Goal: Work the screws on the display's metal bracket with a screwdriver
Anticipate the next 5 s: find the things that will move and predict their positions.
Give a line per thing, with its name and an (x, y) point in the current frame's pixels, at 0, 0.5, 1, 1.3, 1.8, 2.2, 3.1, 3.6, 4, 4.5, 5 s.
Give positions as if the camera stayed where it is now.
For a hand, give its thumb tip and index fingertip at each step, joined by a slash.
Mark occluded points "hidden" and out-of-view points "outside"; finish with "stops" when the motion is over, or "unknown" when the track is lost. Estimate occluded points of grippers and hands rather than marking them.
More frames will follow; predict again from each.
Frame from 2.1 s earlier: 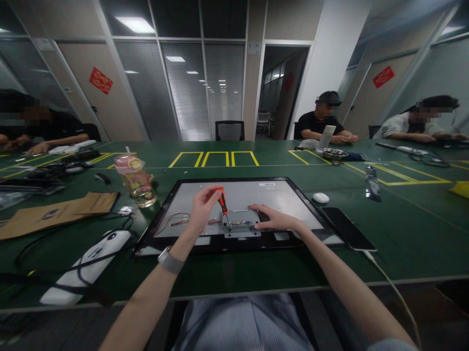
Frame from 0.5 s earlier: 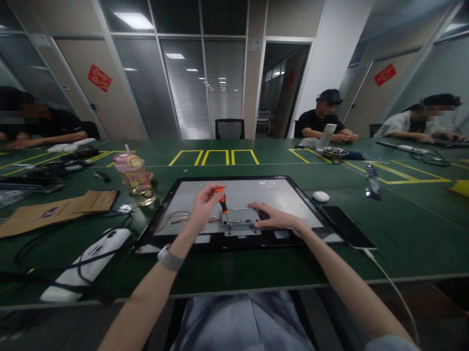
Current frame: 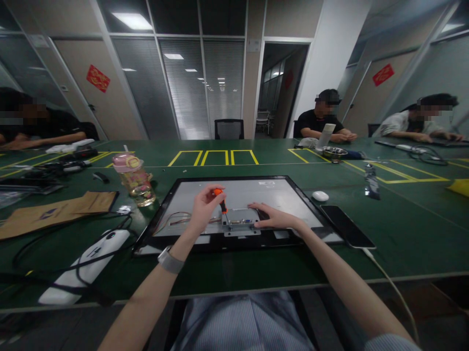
left hand: (224, 194)/(224, 188) (217, 189)/(223, 190) (217, 188)/(222, 187) (219, 191)/(223, 191) (222, 192)/(224, 192) (218, 190)/(224, 190) (225, 195)/(225, 191) (223, 193)/(224, 189) (224, 195)/(223, 190) (223, 194)/(223, 189) (227, 196)/(226, 186)

